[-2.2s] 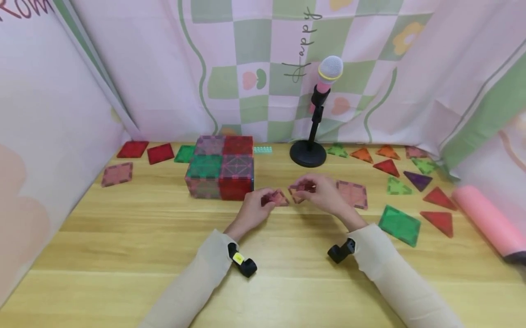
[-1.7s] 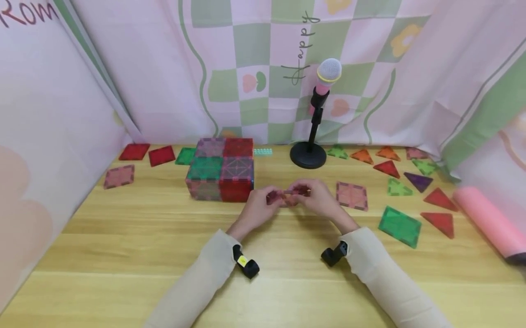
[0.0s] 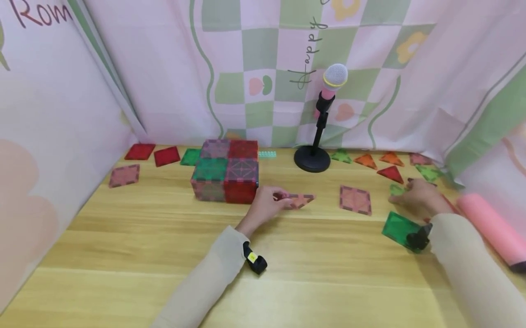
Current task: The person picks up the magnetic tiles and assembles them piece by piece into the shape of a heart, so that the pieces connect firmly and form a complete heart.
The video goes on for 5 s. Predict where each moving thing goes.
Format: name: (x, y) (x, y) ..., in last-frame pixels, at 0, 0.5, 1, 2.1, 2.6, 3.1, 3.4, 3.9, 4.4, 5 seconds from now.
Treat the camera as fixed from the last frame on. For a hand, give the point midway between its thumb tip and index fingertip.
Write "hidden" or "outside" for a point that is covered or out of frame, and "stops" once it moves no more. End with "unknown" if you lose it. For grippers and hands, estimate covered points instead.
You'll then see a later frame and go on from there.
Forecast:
pink triangle tile: (287, 201) (287, 201) (286, 200) (287, 200) (289, 200) (287, 192) (287, 185) (286, 178) (288, 183) (276, 208)
pink triangle tile: (301, 200) (301, 200) (300, 200) (301, 200) (302, 199) (295, 189) (295, 181) (294, 175) (294, 180) (283, 204)
light green triangle tile: (398, 191) (395, 194) (359, 188) (314, 204) (317, 203) (306, 188) (307, 179) (305, 172) (304, 178) (293, 201)
left hand: (303, 198) (304, 199) (303, 198) (303, 198) (303, 199) (302, 193) (302, 186) (300, 180) (300, 185) (287, 210)
right hand: (406, 194) (409, 188) (370, 185) (329, 206) (334, 202) (366, 188) (386, 176) (401, 172) (398, 178) (395, 172)

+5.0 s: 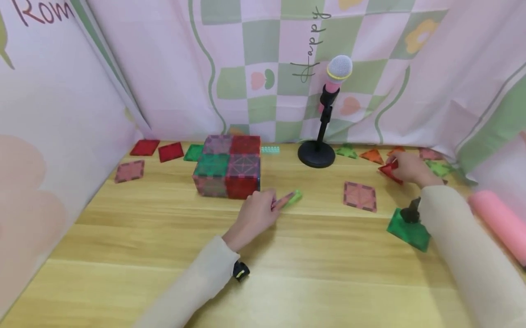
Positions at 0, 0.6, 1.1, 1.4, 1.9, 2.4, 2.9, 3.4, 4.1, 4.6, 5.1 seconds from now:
pink triangle tile: (277, 205) (232, 218) (174, 224) (151, 221) (132, 201) (134, 200) (133, 204) (133, 209) stops
pink triangle tile: (284, 200) (244, 215) (187, 217) (164, 212) (146, 194) stops
light green triangle tile: (294, 198) (258, 213) (205, 213) (182, 208) (163, 189) stops
red triangle tile: (390, 170) (353, 183) (315, 200) (302, 202) (291, 200) (291, 200) (291, 200) (291, 199) (293, 192) (292, 196) (291, 196)
left hand: (289, 207) (246, 222) (188, 221) (163, 217) (146, 201) (147, 198) (143, 187) (235, 197) (302, 194) (301, 199) (301, 198)
right hand: (402, 168) (362, 182) (324, 197) (312, 200) (301, 200) (304, 200) (305, 201) (303, 200) (304, 196) (328, 186) unknown

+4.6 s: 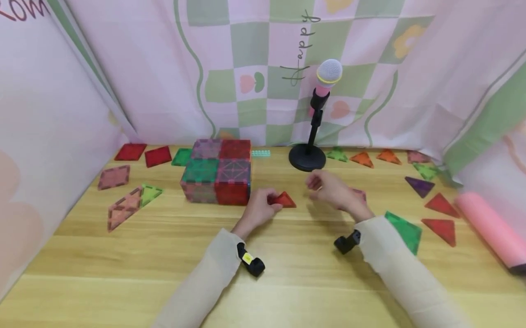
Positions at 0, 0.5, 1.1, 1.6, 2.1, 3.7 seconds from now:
orange triangle tile: (362, 159) (362, 161) (362, 162) (363, 171) (355, 177) (297, 199)
left hand: (292, 203) (293, 202) (293, 202) (293, 202) (293, 202) (304, 199)

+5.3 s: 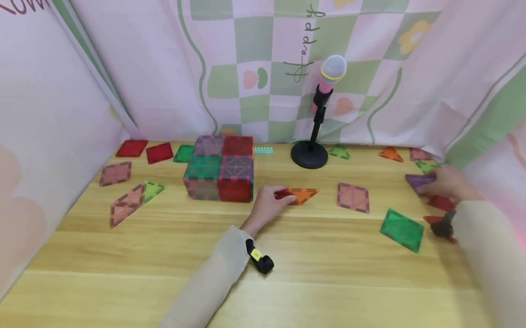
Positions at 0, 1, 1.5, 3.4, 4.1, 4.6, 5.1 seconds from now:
red triangle tile: (284, 194) (284, 195) (284, 195) (283, 211) (250, 225) (193, 234) (144, 226)
orange triangle tile: (302, 195) (302, 195) (302, 197) (296, 210) (264, 221) (208, 227) (159, 216)
purple triangle tile: (419, 182) (342, 193) (319, 201) (312, 209) (280, 218) (227, 222) (178, 210)
left hand: (306, 196) (306, 195) (306, 195) (297, 215) (264, 229) (210, 235) (161, 223)
right hand: (434, 182) (359, 193) (335, 201) (418, 193) (448, 203) (443, 198) (442, 196)

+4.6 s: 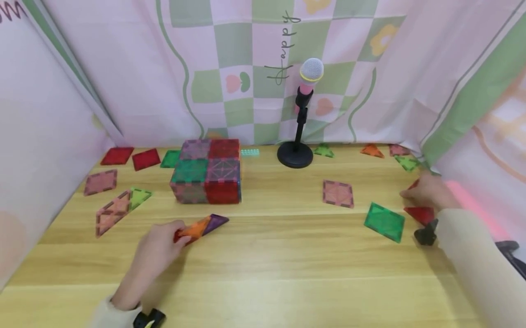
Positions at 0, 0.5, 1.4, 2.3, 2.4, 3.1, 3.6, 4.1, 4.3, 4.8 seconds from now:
red triangle tile: (182, 236) (132, 232) (122, 227) (122, 227) (122, 227) (122, 224) (121, 236) stops
orange triangle tile: (197, 229) (147, 220) (136, 215) stops
purple triangle tile: (215, 222) (166, 214) (155, 207) stops
red triangle tile: (413, 186) (414, 184) (394, 182) (323, 189) (311, 192) (287, 196) (280, 196) (276, 198) (274, 198) (269, 195)
left hand: (199, 236) (149, 228) (137, 221) (138, 223) (138, 223) (141, 212) (195, 202) (263, 204) (275, 203) (278, 199)
right hand: (420, 189) (419, 187) (410, 178) (338, 186) (324, 189) (300, 194) (293, 195) (289, 197) (288, 198) (279, 200)

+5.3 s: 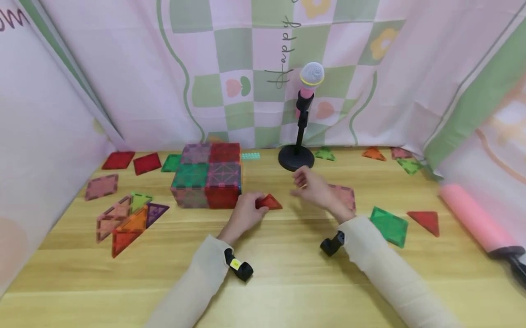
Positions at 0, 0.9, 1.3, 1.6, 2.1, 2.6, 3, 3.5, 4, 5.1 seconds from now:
light green triangle tile: (325, 154) (334, 165) (336, 169) (336, 170) (339, 166) (315, 175) (286, 196) stops
left hand: (279, 204) (278, 205) (279, 204) (279, 204) (279, 203) (280, 205) (281, 205) (287, 201) stops

